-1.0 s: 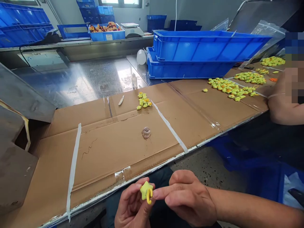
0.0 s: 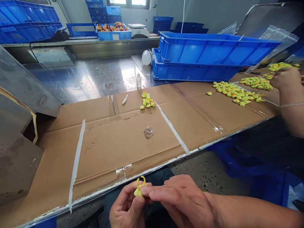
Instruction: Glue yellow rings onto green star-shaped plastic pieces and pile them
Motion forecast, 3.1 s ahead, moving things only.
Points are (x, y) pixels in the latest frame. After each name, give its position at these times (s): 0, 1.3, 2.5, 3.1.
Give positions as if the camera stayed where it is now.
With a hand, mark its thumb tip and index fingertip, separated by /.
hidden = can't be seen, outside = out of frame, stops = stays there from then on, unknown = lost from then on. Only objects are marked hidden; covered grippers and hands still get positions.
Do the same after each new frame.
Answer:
green plastic star with yellow ring: (139, 188) (150, 192) (146, 196) (141, 196)
left hand: (141, 190)/(140, 183) (146, 186)/(159, 190) (153, 201)/(142, 193) (149, 203)/(139, 193)
right hand: (168, 203)/(152, 196) (152, 203)/(154, 187) (167, 195)/(161, 198) (162, 199)/(153, 202)

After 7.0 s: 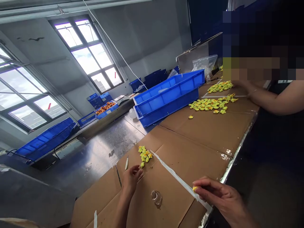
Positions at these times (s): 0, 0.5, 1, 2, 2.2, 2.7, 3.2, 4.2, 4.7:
green plastic star: hidden (118, 176) outside outside outside outside outside outside outside
yellow plastic ring: (195, 189) (194, 204) outside outside outside outside outside outside (153, 195)
left hand: (141, 168)/(140, 168) (124, 177)/(119, 175) outside outside outside outside outside outside unknown
right hand: (193, 188)/(193, 186) (193, 197)/(193, 199) outside outside outside outside outside outside (152, 191)/(152, 193)

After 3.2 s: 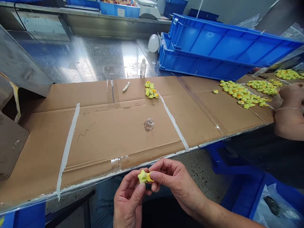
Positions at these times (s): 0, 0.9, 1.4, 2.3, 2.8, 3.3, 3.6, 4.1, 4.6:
green plastic star: (143, 177) (144, 179) (140, 180) (131, 183) (130, 183) (130, 181) (132, 178) (134, 180) (140, 171)
yellow plastic ring: (150, 177) (153, 167) (156, 119) (150, 119) (149, 119) (150, 119) (153, 119) (154, 120) (165, 127)
right hand: (151, 172)/(149, 173) (153, 163)/(152, 163) (157, 116)/(156, 117) (152, 117)/(150, 120) (151, 118)/(149, 121) (151, 118)/(150, 120) (152, 116)/(151, 118) (152, 119)/(153, 119) (163, 123)/(164, 124)

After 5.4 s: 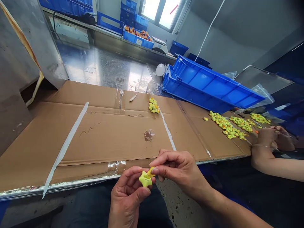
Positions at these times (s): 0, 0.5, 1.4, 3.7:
green plastic star: (145, 180) (145, 181) (146, 187) hidden
yellow plastic ring: (151, 172) (148, 174) (147, 181) (154, 200)
left hand: (151, 186)/(141, 169) (152, 187)/(140, 172) (155, 192)/(141, 182) unknown
right hand: (151, 171)/(150, 167) (149, 172)/(148, 171) (148, 178)/(146, 181) (172, 214)/(158, 200)

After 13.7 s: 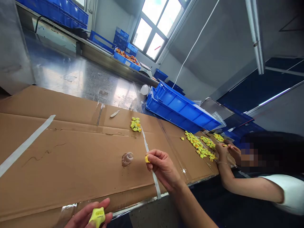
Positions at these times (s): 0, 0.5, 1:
yellow plastic ring: (147, 159) (133, 153) (132, 153)
right hand: (148, 154)/(148, 159) (132, 153)/(133, 156) (132, 152)/(132, 155)

